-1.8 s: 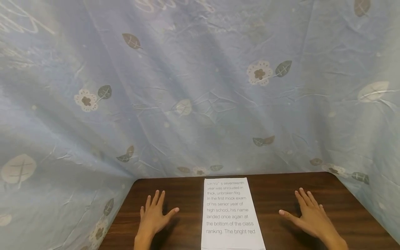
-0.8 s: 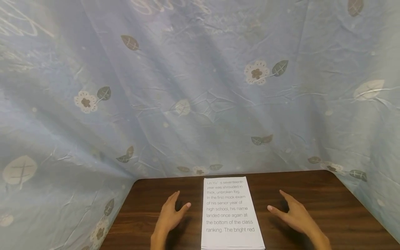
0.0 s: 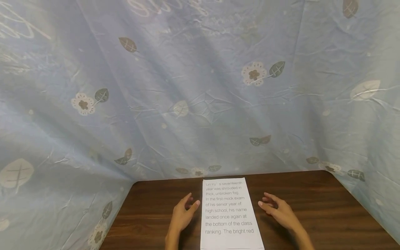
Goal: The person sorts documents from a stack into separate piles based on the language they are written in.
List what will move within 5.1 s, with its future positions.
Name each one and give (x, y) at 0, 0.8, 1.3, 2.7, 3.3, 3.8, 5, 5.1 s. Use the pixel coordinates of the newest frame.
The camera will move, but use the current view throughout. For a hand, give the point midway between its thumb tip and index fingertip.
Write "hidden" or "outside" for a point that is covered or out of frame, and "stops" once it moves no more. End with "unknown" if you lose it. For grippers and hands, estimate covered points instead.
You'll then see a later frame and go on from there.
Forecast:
white sheet with English text: (229, 210) (229, 210) (228, 210) (228, 209) (229, 207) (235, 208) (256, 208) (258, 208)
left hand: (195, 196) (201, 200) (203, 204) (203, 201) (202, 201) (208, 202) (229, 202) (230, 202)
right hand: (261, 198) (251, 204) (250, 207) (250, 203) (252, 202) (258, 202) (280, 203) (281, 202)

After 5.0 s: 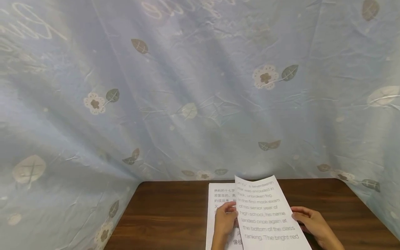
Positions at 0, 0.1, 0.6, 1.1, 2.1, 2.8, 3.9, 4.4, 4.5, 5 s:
white sheet with English text: (264, 215) (266, 215) (276, 217) (287, 219) (296, 218) stops
left hand: (236, 207) (237, 207) (247, 209) (256, 211) (267, 211) (267, 209) (238, 206) (224, 205) (222, 205) (210, 204)
right hand: (289, 210) (291, 210) (301, 212) (310, 214) (321, 214) (321, 212) (295, 209) (280, 208) (277, 208) (265, 208)

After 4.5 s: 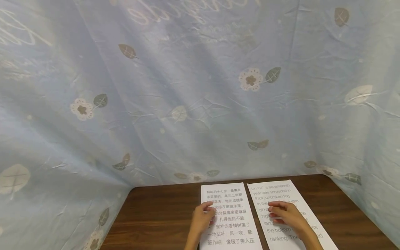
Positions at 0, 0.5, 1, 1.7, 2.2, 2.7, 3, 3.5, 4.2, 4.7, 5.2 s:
white sheet with Chinese text: (226, 215) (226, 215) (226, 215) (227, 215) (227, 215) (226, 213) (225, 214) (217, 213) (202, 215) (193, 216) (186, 217)
left hand: (214, 205) (203, 206) (199, 208) (202, 211) (203, 210) (201, 211) (200, 211) (193, 210) (178, 211) (169, 214) (162, 215)
right hand: (268, 206) (256, 206) (252, 209) (250, 212) (249, 210) (248, 211) (246, 211) (240, 211) (226, 211) (218, 213) (210, 214)

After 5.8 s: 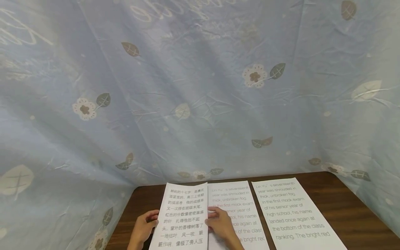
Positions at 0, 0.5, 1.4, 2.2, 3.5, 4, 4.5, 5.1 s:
left hand: (159, 216) (155, 217) (151, 218) (152, 216) (153, 215) (162, 214) (177, 211) (194, 208)
right hand: (206, 213) (202, 214) (198, 214) (198, 214) (199, 216) (210, 213) (225, 211) (240, 209)

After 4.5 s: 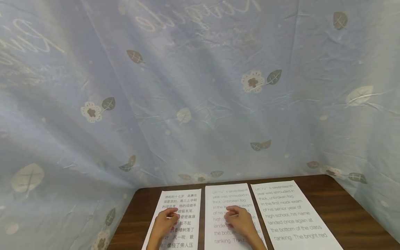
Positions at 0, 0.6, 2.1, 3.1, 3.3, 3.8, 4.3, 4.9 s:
left hand: (178, 211) (194, 209) (204, 211) (206, 212) (207, 212) (207, 212) stops
right hand: (225, 212) (240, 210) (255, 210) (253, 212) (252, 212) (250, 209) (252, 206) (254, 206)

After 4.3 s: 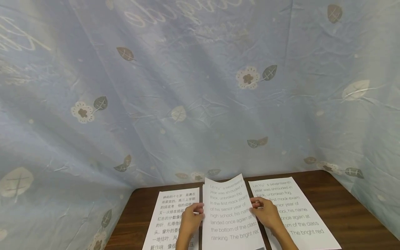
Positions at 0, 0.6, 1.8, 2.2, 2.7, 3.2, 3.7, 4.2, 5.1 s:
white sheet with English text: (229, 211) (229, 210) (242, 210) (247, 210) (255, 210) (263, 210) (271, 211) (278, 210) (289, 210)
left hand: (204, 209) (204, 208) (218, 208) (222, 208) (231, 207) (238, 207) (245, 207) (252, 208) (262, 208)
right hand: (249, 204) (252, 203) (263, 201) (268, 200) (274, 199) (285, 199) (293, 199) (301, 200) (311, 201)

